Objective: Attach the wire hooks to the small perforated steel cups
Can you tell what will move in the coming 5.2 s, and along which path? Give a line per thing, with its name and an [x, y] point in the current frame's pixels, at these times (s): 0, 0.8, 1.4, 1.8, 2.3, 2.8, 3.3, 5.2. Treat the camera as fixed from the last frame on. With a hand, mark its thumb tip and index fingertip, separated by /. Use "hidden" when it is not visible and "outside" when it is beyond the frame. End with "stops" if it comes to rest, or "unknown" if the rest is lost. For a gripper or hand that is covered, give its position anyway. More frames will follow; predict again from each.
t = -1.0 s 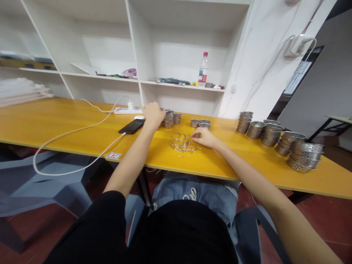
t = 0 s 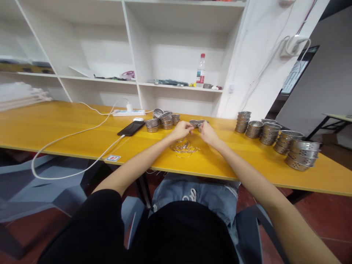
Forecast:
small perforated steel cup: [201, 127] [204, 129] [197, 134] [199, 136] [200, 135] [200, 135] [199, 136] [195, 133]
thin curved wire hook: [197, 126] [216, 126] [203, 126] [201, 126] [201, 126] [201, 126] [201, 127] [195, 128]
left hand: [193, 128]/[194, 132] [205, 134]/[202, 132] [202, 140]/[198, 126] [202, 142]/[202, 125] [203, 144]/[202, 125] [202, 144]/[202, 126] [202, 144]/[202, 125] [201, 138]/[194, 127]
right hand: [201, 130]/[200, 129] [214, 126]/[215, 126] [200, 126]/[204, 128] [199, 125]/[202, 126] [200, 126]/[203, 127] [203, 125]/[202, 126] [204, 125]/[199, 127] unknown

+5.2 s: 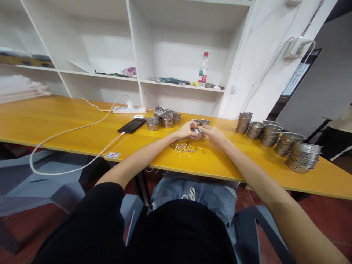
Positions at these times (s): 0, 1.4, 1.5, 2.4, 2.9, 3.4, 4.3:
small perforated steel cup: [196, 133] [202, 132] [202, 131] [199, 128] [198, 128] [198, 124] [187, 114]
left hand: [202, 138]/[195, 126] [203, 141]/[197, 128] [203, 140]/[197, 127] [202, 136]/[199, 125] [202, 136]/[199, 123] [201, 133]/[200, 120] [191, 118]/[188, 107]

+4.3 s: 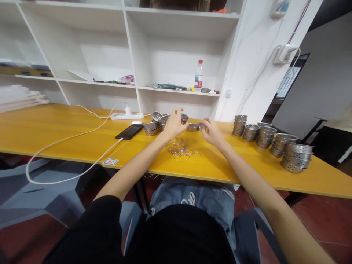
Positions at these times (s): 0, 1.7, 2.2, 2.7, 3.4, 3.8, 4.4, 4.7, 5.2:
small perforated steel cup: [183, 119] [152, 122] [153, 121] [152, 121] stops
left hand: [187, 123]/[184, 112] [156, 126]/[150, 123] [155, 126]/[147, 121] unknown
right hand: [203, 129]/[197, 125] [199, 138]/[193, 132] [198, 139]/[193, 133] [208, 136]/[205, 130] [196, 135]/[193, 128] [191, 136]/[193, 134] [196, 150]/[200, 147] [194, 158]/[199, 151] unknown

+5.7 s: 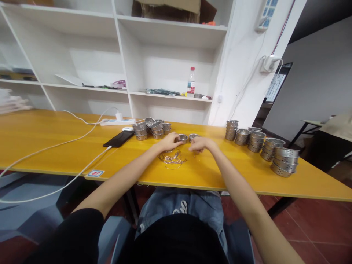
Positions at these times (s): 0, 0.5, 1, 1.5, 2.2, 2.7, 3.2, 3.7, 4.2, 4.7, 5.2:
thin curved wire hook: [193, 152] [192, 136] [188, 134] [186, 132] [186, 133] [187, 134] stops
left hand: [184, 143]/[179, 143] [187, 145]/[181, 143] [188, 146]/[185, 134] [188, 146]/[186, 133] [186, 146]/[185, 127] [186, 146]/[186, 127] stops
right hand: [193, 153]/[195, 151] [195, 142]/[193, 139] [190, 136]/[191, 135] [186, 132]/[188, 134] [184, 133]/[185, 134] [184, 131]/[186, 135] [184, 130]/[187, 135] [185, 130]/[187, 135] [186, 130]/[189, 136] stops

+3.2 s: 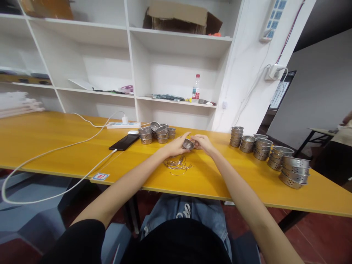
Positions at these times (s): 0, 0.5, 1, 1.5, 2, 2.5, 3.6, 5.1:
left hand: [189, 152]/[192, 134] [190, 151]/[192, 134] [189, 151]/[192, 135] [189, 151]/[192, 133] [187, 152]/[192, 135] [188, 152]/[188, 140] [188, 151]/[184, 141] [187, 151]/[185, 140]
right hand: [189, 136]/[191, 141] [190, 136]/[191, 141] [190, 136]/[193, 142] [192, 135]/[195, 141] [192, 136]/[195, 141] [189, 138]/[192, 144] [186, 144]/[190, 145] [185, 143]/[190, 142]

